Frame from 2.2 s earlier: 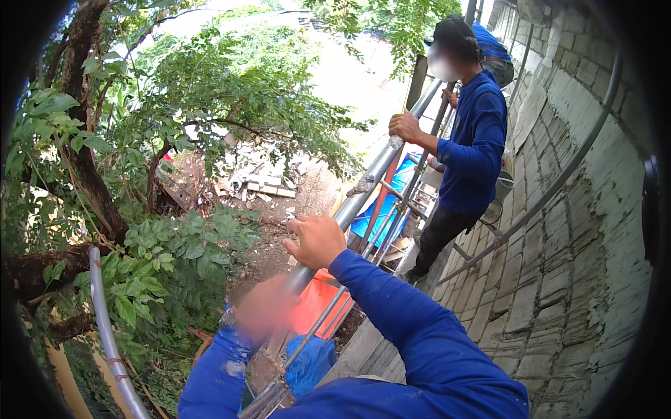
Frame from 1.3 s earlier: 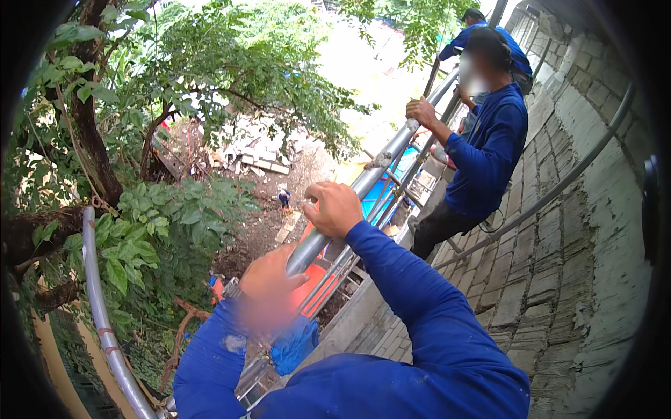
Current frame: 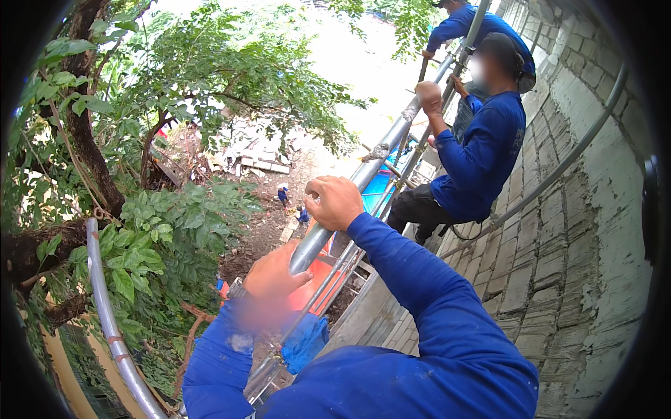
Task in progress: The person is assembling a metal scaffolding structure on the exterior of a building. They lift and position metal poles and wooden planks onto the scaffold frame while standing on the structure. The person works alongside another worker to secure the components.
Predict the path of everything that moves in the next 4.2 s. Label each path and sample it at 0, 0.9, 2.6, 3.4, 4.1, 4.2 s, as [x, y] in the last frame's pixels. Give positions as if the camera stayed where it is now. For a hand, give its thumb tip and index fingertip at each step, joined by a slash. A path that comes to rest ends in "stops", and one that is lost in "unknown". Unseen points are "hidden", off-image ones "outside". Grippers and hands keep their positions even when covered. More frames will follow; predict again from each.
left hand: [308, 275]/[299, 243] [316, 271]/[302, 247] [358, 299]/[353, 288] [373, 147]/[369, 146] [394, 104]/[387, 96] [393, 104]/[385, 95]
right hand: [309, 199]/[315, 195] [314, 194]/[319, 192] [309, 222]/[318, 215] [381, 131]/[387, 129] [387, 124]/[390, 121] [391, 119]/[392, 116]

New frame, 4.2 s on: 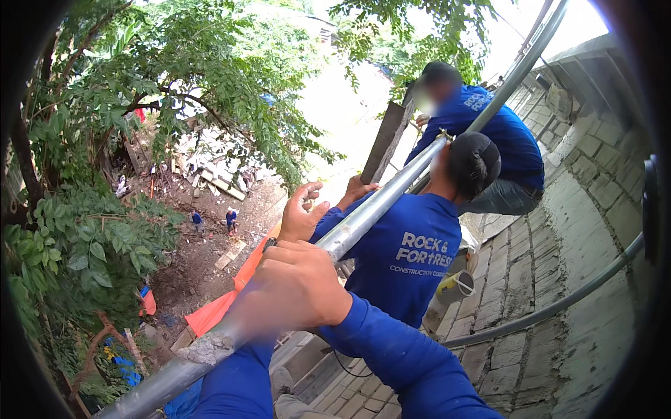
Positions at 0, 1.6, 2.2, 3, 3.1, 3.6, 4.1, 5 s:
long cement-coated metal plank: [384, 144] [404, 107] [385, 144] [372, 110] [365, 108] [354, 95] [355, 84] [379, 105]
left hand: [325, 205]/[319, 186] [337, 196]/[328, 169] [357, 194]/[344, 163] [375, 170]/[357, 138] [372, 161]/[354, 140] [368, 138]/[357, 128] [371, 119]/[353, 103] [375, 170]/[368, 161]
right hand: [268, 281]/[277, 270] [434, 46]/[451, 23] [376, 96]/[400, 94] [352, 37]/[378, 38] [340, 34]/[363, 42] [342, 11]/outside [393, 44]/[366, 49] [406, 129]/[406, 117]

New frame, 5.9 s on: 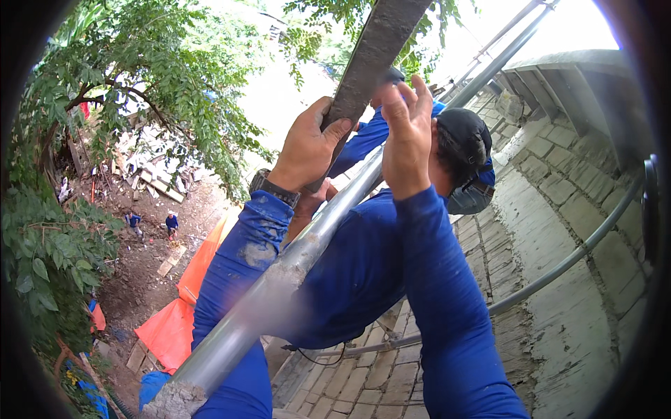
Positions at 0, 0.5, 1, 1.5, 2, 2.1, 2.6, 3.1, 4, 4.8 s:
long cement-coated metal plank: [362, 79] [367, 94] [368, 99] [350, 136] [333, 152] [330, 155] [321, 170] [314, 173] [330, 159] [337, 148]
left hand: [352, 121]/[348, 112] [351, 152]/[348, 135] [338, 181]/[325, 163] [343, 173]/[333, 167] [348, 174]/[335, 167] [349, 174]/[335, 168] [349, 173]/[337, 168] [350, 174]/[335, 167] [347, 175]/[332, 170] [343, 181]/[329, 171]
right hand: [399, 91]/[406, 81] [383, 58]/[349, 60] [375, 62]/[352, 60] [325, 293]/[315, 259] [231, 340]/[245, 310] [228, 339]/[246, 311] [207, 336]/[242, 310] [208, 337]/[243, 309] [228, 345]/[246, 310] [235, 342]/[242, 310]

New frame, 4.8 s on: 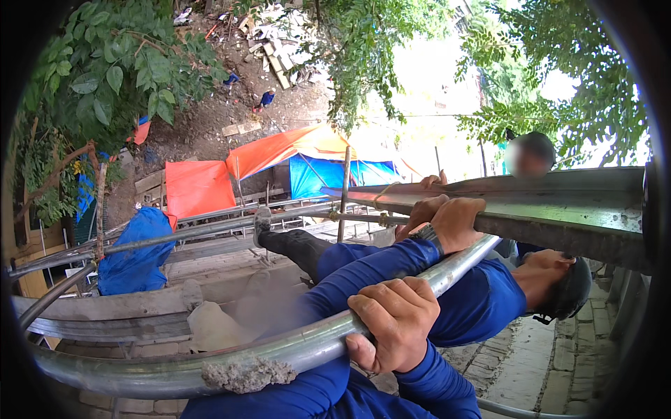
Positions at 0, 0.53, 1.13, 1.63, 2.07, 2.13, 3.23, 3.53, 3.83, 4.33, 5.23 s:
long cement-coated metal plank: [498, 202] [506, 200] [507, 204] [495, 181] [501, 183] [499, 180] [496, 179] [495, 180] [494, 180] [478, 181] [486, 176]
left hand: [480, 231]/[477, 213] [481, 231]/[478, 212] [484, 235]/[480, 217] [480, 222]/[475, 204] [482, 220]/[477, 209] [481, 218]/[475, 207] [468, 220]/[462, 205] [467, 222]/[462, 207] [467, 222]/[461, 207] [467, 219]/[461, 207] [501, 229]/[491, 205]
right hand: [341, 333]/[360, 303] [341, 332]/[360, 301] [609, 279]/[609, 255] [572, 147]/[557, 120] [571, 161]/[551, 134] [570, 158]/[549, 131] [548, 158]/[532, 119] [545, 159]/[530, 115] [542, 163]/[528, 115] [543, 165]/[525, 124] [585, 148]/[570, 120]

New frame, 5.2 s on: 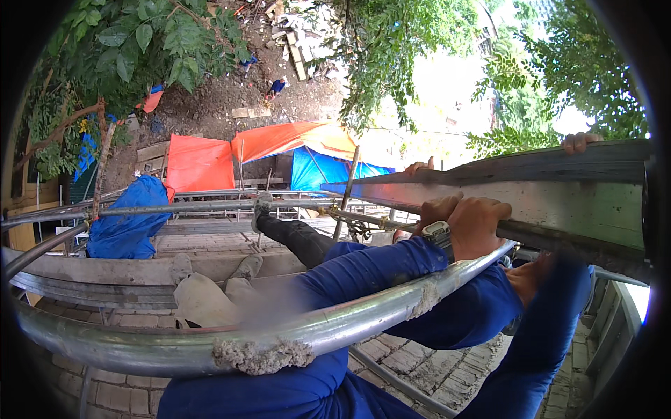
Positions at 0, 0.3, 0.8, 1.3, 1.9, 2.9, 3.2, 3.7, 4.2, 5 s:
long cement-coated metal plank: [498, 192] [494, 180] [522, 194] [494, 192] [491, 212] [499, 222] [479, 208] [487, 218] [484, 206] [473, 207]
left hand: [505, 244]/[499, 220] [527, 254]/[526, 219] [480, 234]/[473, 217] [482, 243]/[474, 225] [480, 256]/[475, 241] [504, 283]/[506, 260] [503, 281]/[505, 257] [487, 272]/[482, 254] [536, 284]/[543, 253] [502, 274]/[497, 258]
right hand: [592, 181]/[582, 153] [606, 181]/[595, 155] [613, 182]/[601, 160] [551, 155]/[534, 140] [558, 174]/[533, 170] [587, 192]/[570, 183] [601, 193]/[583, 182] [599, 195]/[582, 181] [587, 192]/[573, 174] [528, 175]/[511, 160]

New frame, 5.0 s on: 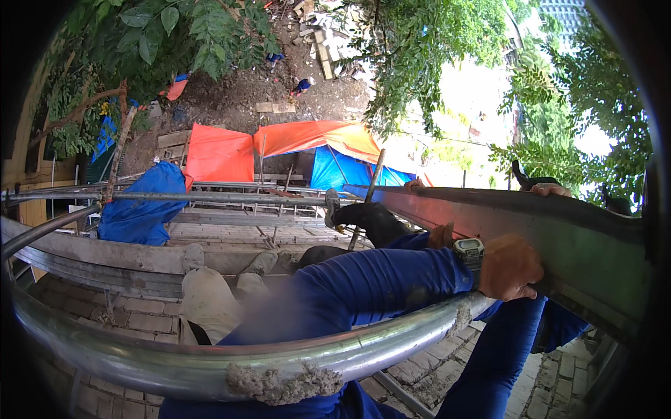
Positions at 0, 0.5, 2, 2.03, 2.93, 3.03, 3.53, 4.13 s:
long cement-coated metal plank: [508, 225] [625, 251] [543, 247] [548, 250] [610, 126] [616, 122] hidden hidden
left hand: [529, 297]/[527, 280] [527, 279]/[530, 258] [533, 290]/[533, 272] [532, 289]/[533, 270] [487, 219]/[491, 185] [485, 216]/[489, 181] [460, 189]/[466, 162] [469, 184]/[473, 155]
right hand: [563, 197]/[548, 180] [569, 168]/[550, 153] [611, 244]/[604, 227] [613, 247]/[606, 231] [615, 199]/[589, 178] [620, 209]/[592, 193] [627, 216]/[596, 155] [635, 222]/[612, 159]

